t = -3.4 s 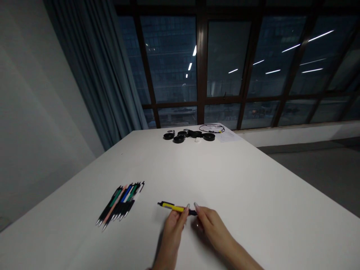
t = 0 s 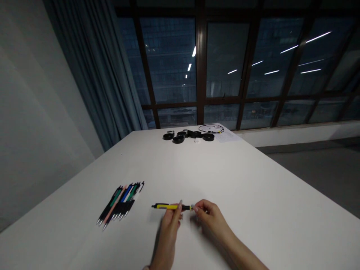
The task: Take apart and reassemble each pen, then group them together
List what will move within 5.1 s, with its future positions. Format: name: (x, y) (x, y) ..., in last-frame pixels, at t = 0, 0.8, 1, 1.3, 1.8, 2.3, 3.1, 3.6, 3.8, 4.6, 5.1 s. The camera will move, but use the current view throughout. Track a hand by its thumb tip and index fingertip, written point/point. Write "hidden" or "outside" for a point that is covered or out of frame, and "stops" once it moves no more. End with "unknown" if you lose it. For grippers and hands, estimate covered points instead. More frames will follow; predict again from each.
yellow and black pen barrel: (172, 207) (164, 205) (157, 207) (162, 205) (173, 204) (179, 207) (183, 209) stops
thin pen ink refill: hidden (187, 206) (188, 203) (196, 201) (192, 205) stops
left hand: (183, 204)/(182, 207) (174, 204)/(174, 203) (166, 203)/(166, 201) (169, 202)/(171, 204) (178, 202)/(173, 217) (182, 206)/(178, 217) stops
right hand: (192, 206)/(194, 213) (195, 202)/(198, 209) (197, 200)/(200, 206) (204, 200)/(204, 204) (204, 208)/(203, 209) (194, 208)/(195, 211) (200, 203)/(197, 207) (203, 206)/(200, 204) (204, 207)/(199, 205) (202, 206)/(200, 205) (205, 206)/(202, 202)

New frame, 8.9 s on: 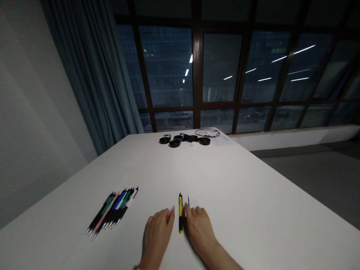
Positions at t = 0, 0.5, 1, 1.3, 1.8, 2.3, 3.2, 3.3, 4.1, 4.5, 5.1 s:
yellow and black pen barrel: (181, 212) (181, 212) (180, 212) (177, 209) (156, 200) (155, 200) (176, 207) (176, 206) (171, 204) (168, 212) (171, 213)
thin pen ink refill: (189, 202) (187, 203) (184, 211) (183, 209) (178, 213) (177, 216) hidden hidden (187, 216) (186, 215) hidden
left hand: (174, 211)/(171, 222) (174, 212)/(172, 222) (180, 217)/(179, 224) (178, 213)/(177, 223) (160, 199)/(165, 203) (160, 199)/(164, 203) (182, 212)/(186, 214) (182, 212)/(186, 213) (175, 206)/(181, 210) (175, 203)/(183, 205) (179, 207)/(182, 212)
right hand: (192, 217)/(185, 205) (191, 217)/(184, 206) (191, 217)/(183, 207) (191, 217)/(185, 208) (188, 222)/(182, 214) (187, 223)/(182, 216) (187, 219)/(184, 216) (186, 220)/(184, 215) (190, 218)/(185, 211) (189, 217)/(186, 214) (187, 217)/(184, 212)

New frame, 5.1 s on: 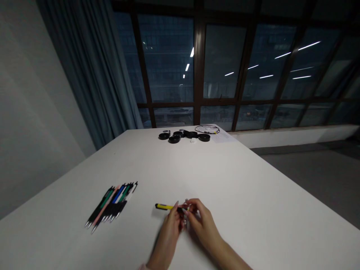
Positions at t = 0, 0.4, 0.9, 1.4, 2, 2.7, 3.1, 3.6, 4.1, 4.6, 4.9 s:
left hand: (179, 202)/(183, 206) (179, 202)/(182, 205) (173, 199)/(182, 208) (179, 202)/(182, 206) (174, 199)/(176, 205) (170, 202)/(174, 204) (174, 199)/(178, 203) (175, 203)/(179, 202) (177, 203)/(178, 203) (175, 201)/(182, 206) (176, 203)/(181, 204)
right hand: (188, 212)/(185, 206) (186, 214)/(184, 207) (187, 209)/(186, 203) (186, 210)/(184, 203) (197, 204)/(193, 201) (192, 200)/(192, 203) (191, 204)/(193, 201) (190, 204)/(189, 203) (189, 204)/(189, 208) (187, 208)/(188, 211) (186, 207)/(190, 217)

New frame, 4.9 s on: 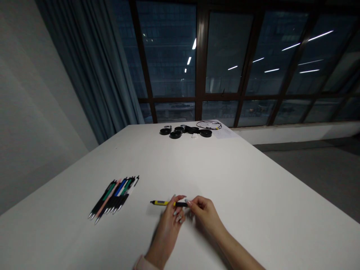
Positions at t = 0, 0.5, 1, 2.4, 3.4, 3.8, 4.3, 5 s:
right hand: (187, 201)/(190, 211) (195, 194)/(195, 209) (190, 197)/(192, 202) (190, 198)/(193, 208) (192, 195)/(194, 210) (190, 199)/(191, 201) (189, 201)/(190, 201) (191, 198)/(192, 202)

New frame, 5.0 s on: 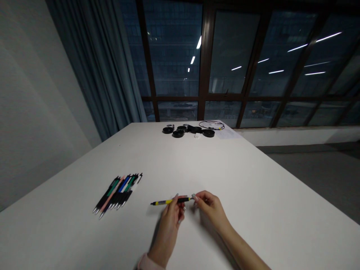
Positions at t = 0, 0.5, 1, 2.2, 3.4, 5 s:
right hand: (194, 196)/(194, 200) (193, 197)/(193, 203) (195, 195)/(195, 207) (195, 195)/(196, 205) (198, 192)/(197, 198) (194, 197)/(194, 209)

